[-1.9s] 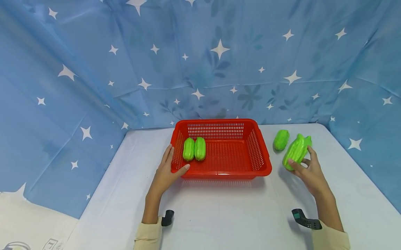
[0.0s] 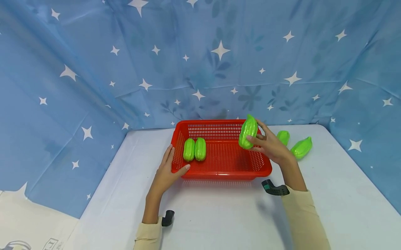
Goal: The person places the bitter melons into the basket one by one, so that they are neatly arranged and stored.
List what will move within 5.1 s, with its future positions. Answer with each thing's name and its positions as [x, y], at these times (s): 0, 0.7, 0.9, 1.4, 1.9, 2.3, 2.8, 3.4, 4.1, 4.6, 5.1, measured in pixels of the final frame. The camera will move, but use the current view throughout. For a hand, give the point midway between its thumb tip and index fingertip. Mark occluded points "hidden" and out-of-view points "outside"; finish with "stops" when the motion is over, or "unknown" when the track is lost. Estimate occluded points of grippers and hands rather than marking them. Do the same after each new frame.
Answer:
green bitter melon: [248, 133] [227, 132] [222, 134] [216, 137] [215, 141] [214, 143] [214, 145] [212, 148] stops
right hand: [254, 127] [231, 127] [226, 129] [219, 132] [217, 137] [216, 140] [216, 141] [214, 145] stops

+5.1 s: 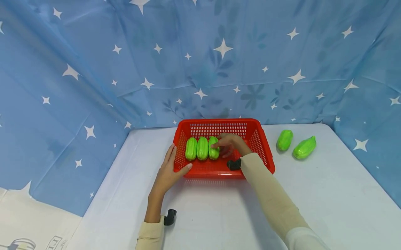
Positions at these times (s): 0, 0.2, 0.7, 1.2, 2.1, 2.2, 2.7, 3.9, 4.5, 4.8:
right hand: [217, 144] [218, 143] [224, 139] [234, 131] [269, 130] [281, 131] [317, 142] [314, 148] stops

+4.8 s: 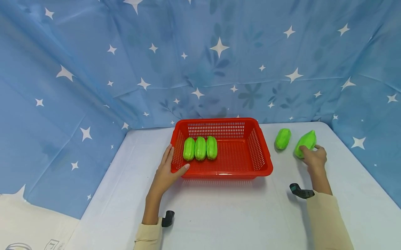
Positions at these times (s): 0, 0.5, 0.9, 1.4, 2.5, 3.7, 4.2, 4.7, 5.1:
green bitter melon: [305, 144] [312, 139] [312, 141] [305, 140] [304, 137] [284, 123] [269, 121] [254, 123] [247, 125]
right hand: [314, 147] [319, 140] [315, 142] [310, 141] [312, 132] [294, 118] [278, 116] [263, 117] [252, 118]

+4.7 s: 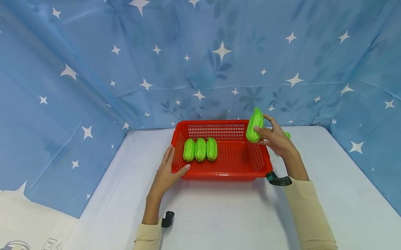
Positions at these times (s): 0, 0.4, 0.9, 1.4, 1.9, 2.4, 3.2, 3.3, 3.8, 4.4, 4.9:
green bitter melon: [255, 126] [248, 127] [233, 132] [226, 144] [225, 149] stops
right hand: [263, 120] [253, 121] [235, 126] [228, 140] [225, 149] [224, 149] [225, 147] [224, 147] [227, 144] [241, 122] [280, 121]

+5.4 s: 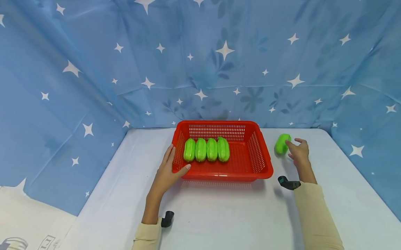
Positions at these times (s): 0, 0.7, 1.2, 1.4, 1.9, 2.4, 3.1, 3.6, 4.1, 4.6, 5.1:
green bitter melon: [283, 144] [283, 143] [284, 143] [287, 143] [291, 141] [292, 133] [279, 128] [266, 130] [256, 131] [253, 131] [248, 131]
right hand: [297, 140] [290, 142] [291, 144] [293, 143] [301, 137] [303, 130] [288, 123] [275, 128] [267, 131] [258, 126] [252, 127]

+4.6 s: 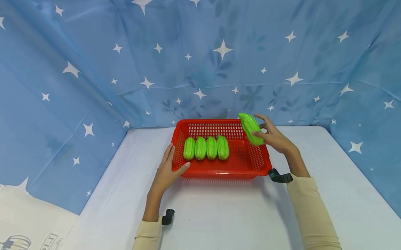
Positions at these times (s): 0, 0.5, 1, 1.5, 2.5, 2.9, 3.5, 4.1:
green bitter melon: [251, 129] [246, 129] [240, 137] [236, 145] [234, 147] stops
right hand: [257, 124] [250, 125] [243, 132] [237, 142] [235, 145] [236, 144] [239, 139] [241, 137]

